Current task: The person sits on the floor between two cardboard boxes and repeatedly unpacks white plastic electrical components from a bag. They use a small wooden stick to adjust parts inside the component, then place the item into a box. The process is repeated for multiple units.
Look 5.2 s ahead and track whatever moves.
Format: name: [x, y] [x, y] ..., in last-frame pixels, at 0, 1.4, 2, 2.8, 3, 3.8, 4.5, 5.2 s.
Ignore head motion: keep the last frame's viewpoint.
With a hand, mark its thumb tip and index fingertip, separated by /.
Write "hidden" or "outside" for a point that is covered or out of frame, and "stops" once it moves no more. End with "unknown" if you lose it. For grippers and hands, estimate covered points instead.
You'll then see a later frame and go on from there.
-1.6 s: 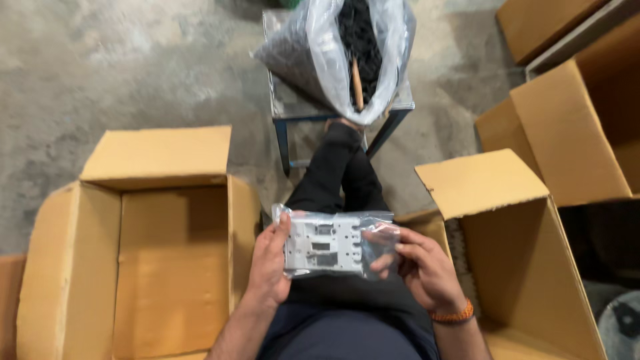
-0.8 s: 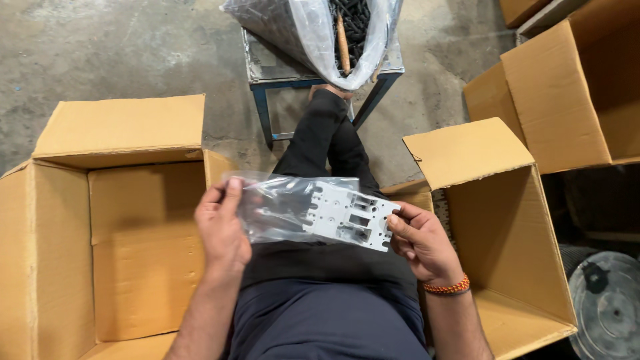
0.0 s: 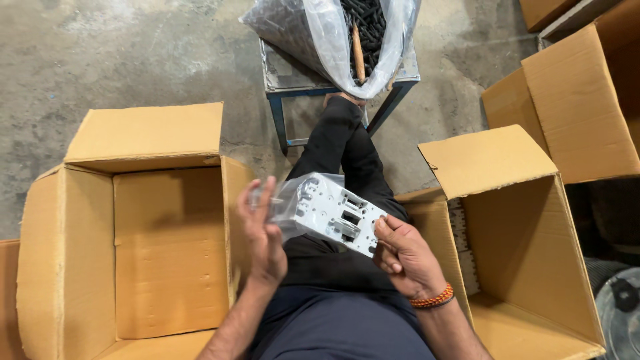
white plastic breaker housing: [342, 215] [313, 225] [315, 221] [318, 222] [320, 224] [318, 224] [315, 217] [317, 218]
small clear plastic bag: [285, 205] [307, 188] [307, 183] [312, 188] [316, 189] [313, 188] [308, 180] [309, 183]
pointed wooden stick: [358, 53] [358, 53] [358, 53] [358, 53] [358, 53] [354, 52] [378, 204] [363, 218]
small black plastic pin: hidden hidden [365, 142] [334, 227] [332, 235] hidden hidden hidden
left hand: [279, 222]/[272, 183] [302, 203]/[327, 206] [302, 202]/[325, 201] [315, 204]/[325, 198] [320, 209]/[327, 198] [308, 201]/[331, 209] [305, 198]/[327, 199] [305, 195]/[326, 195]
right hand: [380, 221]/[368, 222] [364, 52]/[367, 48] [377, 143]/[373, 143] [343, 234]/[340, 226] [343, 240]/[341, 233] [355, 70]/[363, 74] [392, 198]/[389, 193] [373, 219]/[377, 212]

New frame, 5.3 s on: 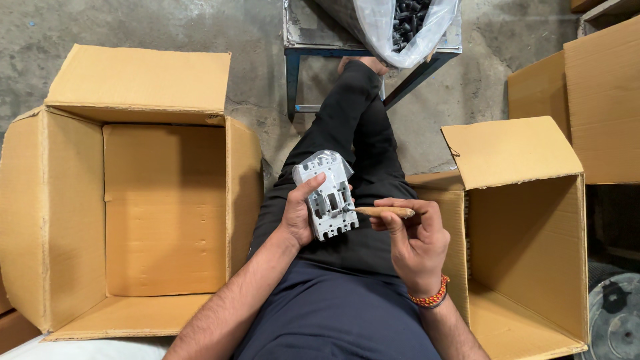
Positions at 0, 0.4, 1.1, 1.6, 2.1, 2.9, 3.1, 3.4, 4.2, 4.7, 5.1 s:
white plastic breaker housing: [329, 200] [330, 200] [327, 201] [308, 192] [322, 205] [275, 243] [261, 222] [249, 221] hidden hidden [243, 198]
small clear plastic bag: [324, 160] [325, 161] [323, 161] [302, 153] [314, 161] [245, 208] [230, 192] [218, 195] hidden hidden [238, 180]
pointed wooden stick: [383, 211] [366, 216] [391, 201] hidden hidden hidden hidden hidden hidden hidden hidden
left hand: [321, 175]/[342, 176] [322, 176]/[342, 178] [320, 186]/[343, 180] [297, 184]/[317, 163] [311, 197]/[330, 165] [266, 254]/[278, 191] [251, 224]/[264, 175] [232, 220]/[250, 185] [260, 139]/[283, 119] [245, 155]/[267, 137] [238, 187]/[263, 158]
right hand: [388, 211]/[397, 206] [372, 227]/[368, 206] [376, 214]/[382, 215] [380, 167]/[383, 164] [385, 172]/[388, 169] [380, 175]/[384, 174] [359, 174]/[363, 174] [329, 186]/[333, 185] [287, 233]/[291, 231] [288, 240]/[294, 235] [331, 173]/[335, 166]

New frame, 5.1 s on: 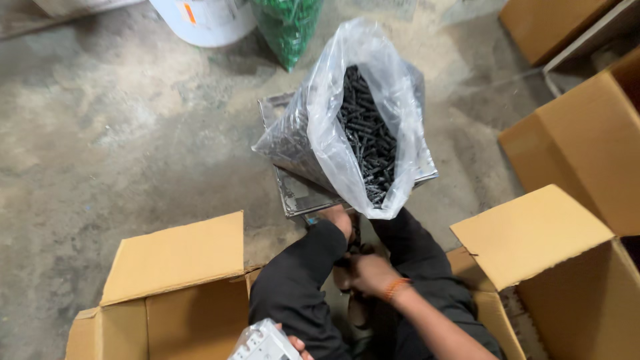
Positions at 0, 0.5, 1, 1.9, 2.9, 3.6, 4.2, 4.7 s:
white plastic breaker housing: [268, 347] [287, 326] [300, 328] [364, 332] [397, 349] [393, 344] [404, 357] outside
small clear plastic bag: [260, 328] [268, 296] [282, 296] [321, 299] [336, 303] [421, 334] [397, 321] outside
pointed wooden stick: hidden [398, 180] [355, 145] stops
left hand: [261, 338]/[279, 294] [273, 331]/[288, 297] [288, 329]/[307, 303] [345, 334]/[264, 309] [367, 344]/[362, 335] [380, 332]/[380, 330] outside/[421, 342] outside/[377, 334]
right hand: [348, 278]/[351, 267] [408, 179]/[417, 178] [391, 209]/[396, 175] [410, 348]/[398, 314] outside/[417, 331] outside/[455, 320] [405, 311]/[386, 326] outside/[426, 344]

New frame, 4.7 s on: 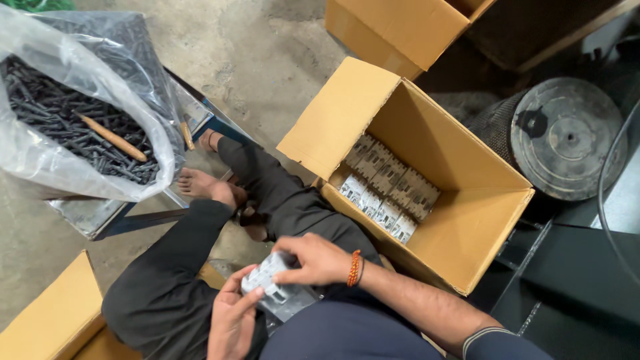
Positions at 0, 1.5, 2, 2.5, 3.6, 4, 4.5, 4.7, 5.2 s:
flat cardboard sheet: hidden hidden hidden hidden outside outside outside outside [279, 120]
right hand: [276, 281]/[275, 255] [335, 151]/[329, 149] [329, 156]/[326, 151] [338, 197]/[337, 192] [260, 164]/[265, 163] [283, 212]/[284, 209] [271, 217]/[272, 215] [257, 235]/[253, 228] [335, 159]/[336, 142]

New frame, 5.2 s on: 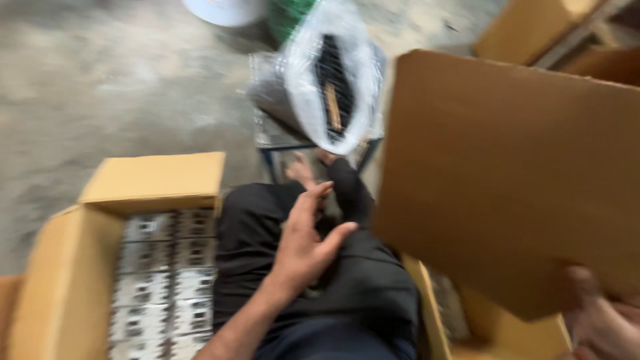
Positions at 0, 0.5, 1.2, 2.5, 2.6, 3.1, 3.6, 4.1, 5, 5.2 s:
flat cardboard sheet: [510, 180] [539, 300] [454, 273] hidden hidden hidden hidden hidden [461, 323] [461, 323]
white plastic breaker housing: [196, 223] [196, 223] [196, 223] [196, 223] [196, 223] [198, 221] [172, 230] [242, 279] [290, 305] [295, 305]
small clear plastic bag: hidden hidden hidden hidden hidden hidden [185, 224] [276, 270] [343, 291] [356, 294]
left hand: [343, 224]/[324, 189] [333, 263]/[325, 245] [340, 271]/[333, 253] [234, 259]/[233, 255] [187, 254]/[184, 252] [201, 219]/[183, 217] [169, 227]/[159, 226] [214, 278]/[214, 259] [265, 290]/[263, 275] [268, 295]/[266, 277]
right hand: [481, 235]/[484, 224] [591, 323]/[607, 323] [448, 294]/[449, 267] unknown

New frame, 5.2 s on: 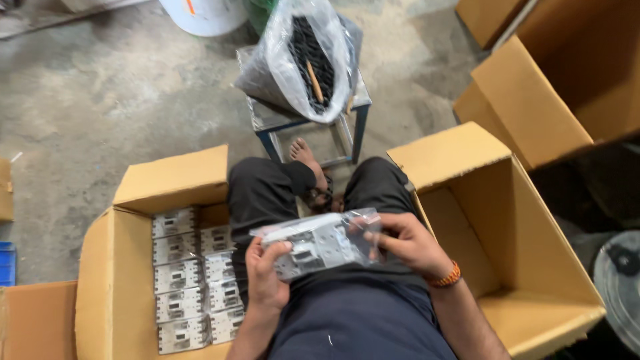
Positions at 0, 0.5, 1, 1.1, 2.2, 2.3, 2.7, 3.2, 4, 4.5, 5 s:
white plastic breaker housing: [310, 248] [316, 249] [314, 233] [314, 228] [331, 196] [325, 200] [313, 207] [271, 194] [274, 197] [262, 192] [274, 190]
small clear plastic bag: [362, 233] [372, 235] [368, 223] [366, 219] [264, 195] [257, 195] [275, 229] [281, 245] [281, 246] [284, 238] [292, 240]
small black plastic pin: hidden hidden hidden hidden hidden hidden hidden hidden [321, 83] [309, 171] [284, 193]
left hand: [286, 246]/[283, 233] [293, 245]/[290, 233] [294, 230]/[290, 218] [295, 222]/[293, 212] [230, 186]/[233, 186] [221, 185]/[224, 185] [264, 190]/[280, 193] [276, 218]/[291, 194] [279, 219]/[291, 199] [277, 218]/[283, 194] [288, 220]/[287, 193]
right hand: [368, 240]/[354, 232] [365, 261]/[359, 229] [371, 230]/[370, 221] [369, 227]/[368, 213] [363, 192]/[359, 185] [360, 190]/[354, 185] [333, 173]/[322, 177] [317, 103]/[316, 99] [325, 87]/[325, 76] [318, 169]/[313, 166] [296, 196]/[291, 189]

